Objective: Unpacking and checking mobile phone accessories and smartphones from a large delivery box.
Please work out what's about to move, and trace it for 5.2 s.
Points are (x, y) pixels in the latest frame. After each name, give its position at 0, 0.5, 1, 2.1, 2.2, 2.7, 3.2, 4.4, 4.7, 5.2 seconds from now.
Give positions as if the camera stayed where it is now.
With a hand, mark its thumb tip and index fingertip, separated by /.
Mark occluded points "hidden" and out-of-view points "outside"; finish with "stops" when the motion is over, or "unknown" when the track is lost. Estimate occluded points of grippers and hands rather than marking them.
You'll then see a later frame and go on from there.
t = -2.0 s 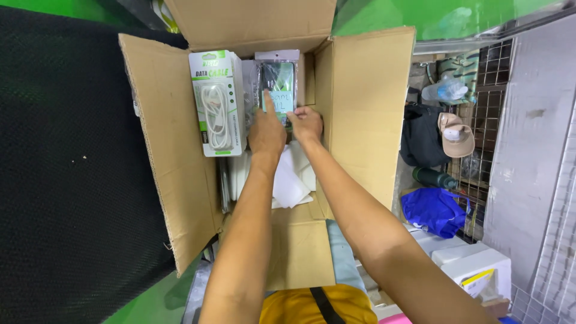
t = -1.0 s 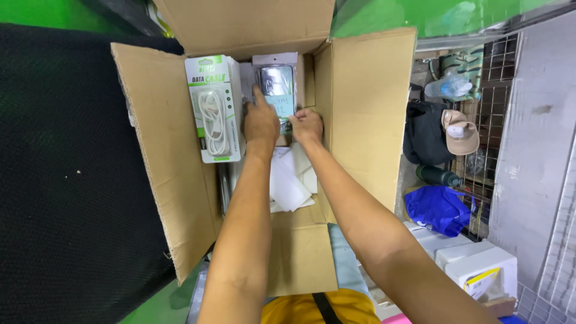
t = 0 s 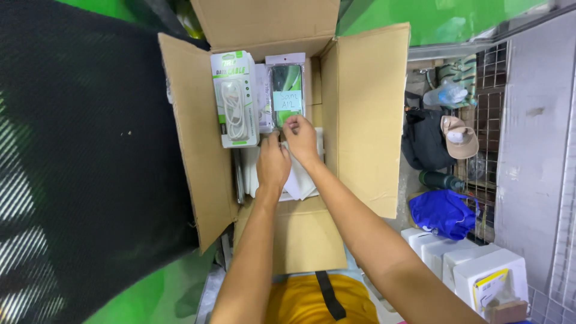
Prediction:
black phone case in clear plastic bag: hidden (238, 170) (238, 178) (276, 175) (279, 163) (293, 127) (293, 99) (286, 91) (288, 93) (290, 97)
white foam sheet: (295, 178) (295, 178) (295, 178) (295, 178) (295, 178) (295, 178) (295, 178) (295, 178) (295, 178) (282, 168)
left hand: (283, 146)/(277, 132) (241, 195)/(240, 196) (248, 201)/(242, 203) (262, 200)/(261, 198) (260, 192)/(259, 190) (279, 175)/(276, 172) (284, 140)/(275, 135) (287, 127)/(271, 120) (289, 130)/(267, 119) (268, 173)/(266, 170)
right hand: (285, 125)/(287, 122) (250, 183)/(250, 185) (248, 189)/(248, 190) (291, 195)/(294, 198) (296, 195)/(297, 199) (310, 173)/(313, 160) (307, 139)/(306, 133) (297, 123)/(304, 116) (296, 123)/(301, 120) (283, 187)/(299, 167)

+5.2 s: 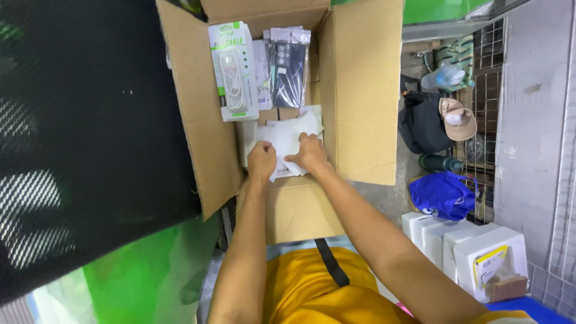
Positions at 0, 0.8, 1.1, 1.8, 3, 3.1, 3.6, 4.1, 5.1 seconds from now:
white foam sheet: (284, 147) (288, 140) (254, 155) (277, 170) (296, 151) (303, 148) (301, 145) stops
thin white foam sheet: hidden (321, 199) (321, 199) (334, 219) hidden hidden hidden hidden hidden
left hand: (270, 146)/(269, 144) (288, 158)/(286, 152) (254, 172)/(249, 160) (277, 186)/(267, 176) (276, 175)/(271, 162) (269, 173)/(266, 162) (283, 176)/(279, 159) (275, 170)/(267, 157) (269, 168)/(259, 156)
right hand: (286, 160)/(301, 141) (311, 154)/(300, 153) (307, 164)/(309, 162) (308, 168)/(310, 159) (306, 171)/(308, 162) (311, 167)/(317, 156) (302, 162)/(306, 141) (274, 153)/(274, 140) (273, 152)/(274, 139)

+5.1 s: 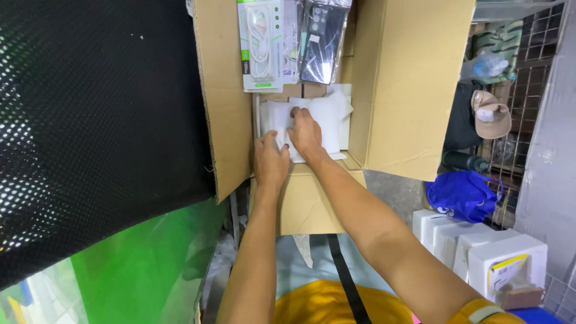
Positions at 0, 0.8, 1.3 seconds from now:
white foam sheet: (320, 125) (326, 127) (331, 136)
off-white rectangular sheet: (276, 124) (284, 148) (297, 130)
left hand: (285, 147)/(274, 132) (282, 163)/(270, 148) (291, 164)/(282, 140)
right hand: (290, 129)/(293, 114) (328, 140)/(341, 130) (331, 146)/(334, 131)

